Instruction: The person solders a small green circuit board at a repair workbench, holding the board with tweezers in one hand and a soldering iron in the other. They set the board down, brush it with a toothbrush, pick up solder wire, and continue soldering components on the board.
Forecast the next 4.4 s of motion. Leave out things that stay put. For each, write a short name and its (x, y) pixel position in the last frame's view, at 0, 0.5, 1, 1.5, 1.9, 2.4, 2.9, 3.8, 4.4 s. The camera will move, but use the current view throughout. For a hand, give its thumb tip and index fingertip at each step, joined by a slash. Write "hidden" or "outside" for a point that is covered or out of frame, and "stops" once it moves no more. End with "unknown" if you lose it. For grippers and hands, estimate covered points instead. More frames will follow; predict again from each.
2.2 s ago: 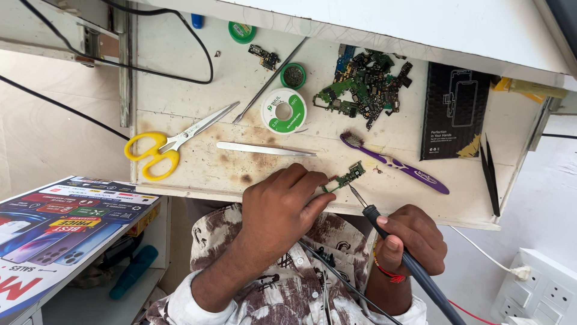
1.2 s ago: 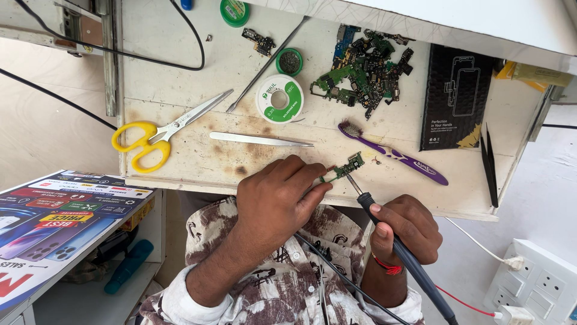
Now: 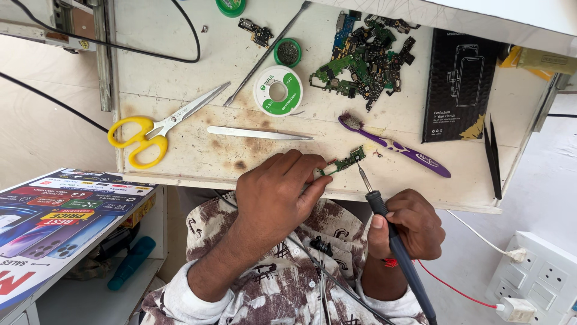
small green circuit board: (343, 163) (344, 163) (345, 162) (350, 173) (347, 167) (349, 166) stops
right hand: (380, 210)/(395, 214) (377, 210)/(391, 214) (378, 209)/(392, 213) (395, 216)/(405, 216) (400, 213)/(413, 214) (381, 211)/(395, 213) (378, 206)/(393, 206) (380, 203)/(394, 204) (380, 202)/(394, 203)

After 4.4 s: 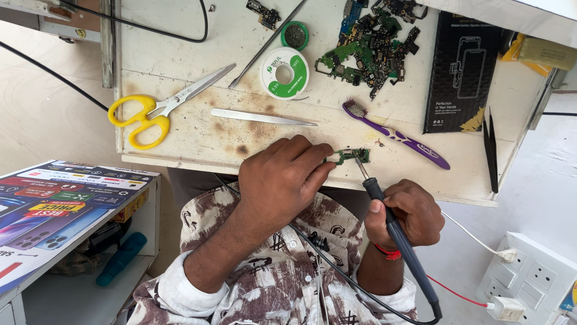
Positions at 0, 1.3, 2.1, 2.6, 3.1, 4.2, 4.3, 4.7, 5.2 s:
small green circuit board: (348, 155) (342, 155) (335, 153) (337, 150) (339, 153) (344, 150) stops
soldering iron with dark blue handle: (394, 228) (384, 229) (376, 223) (374, 219) (380, 217) (381, 220) stops
left hand: (330, 167)/(327, 151) (325, 167)/(319, 152) (309, 158)/(308, 152) (318, 159)/(312, 149) (326, 164)/(318, 149) (323, 162)/(321, 160) stops
right hand: (378, 195)/(392, 197) (366, 196)/(380, 200) (364, 192)/(378, 193) (360, 187)/(375, 189) (369, 185)/(384, 190) (363, 189)/(382, 191) (363, 188)/(380, 195) (362, 191)/(380, 197) (363, 194)/(381, 199)

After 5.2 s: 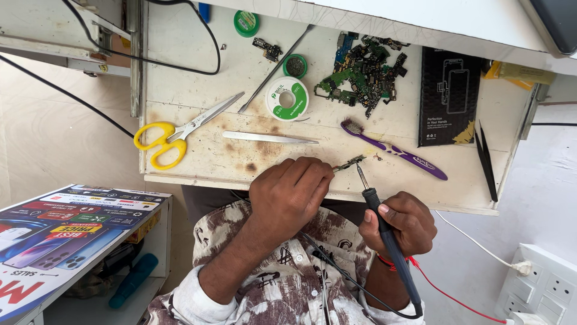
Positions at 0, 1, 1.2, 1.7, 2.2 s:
small green circuit board: (347, 164) (343, 157) (345, 155) (340, 151) (339, 147)
soldering iron with dark blue handle: (387, 235) (393, 232) (394, 225) (381, 214) (380, 199)
left hand: (327, 176)/(325, 173) (329, 170)/(323, 161) (334, 171)/(327, 159) (328, 166)/(322, 152) (328, 165)/(323, 154)
right hand: (368, 207)/(386, 212) (381, 207)/(408, 207) (380, 200)/(404, 199) (369, 190)/(388, 189) (364, 176)/(386, 177)

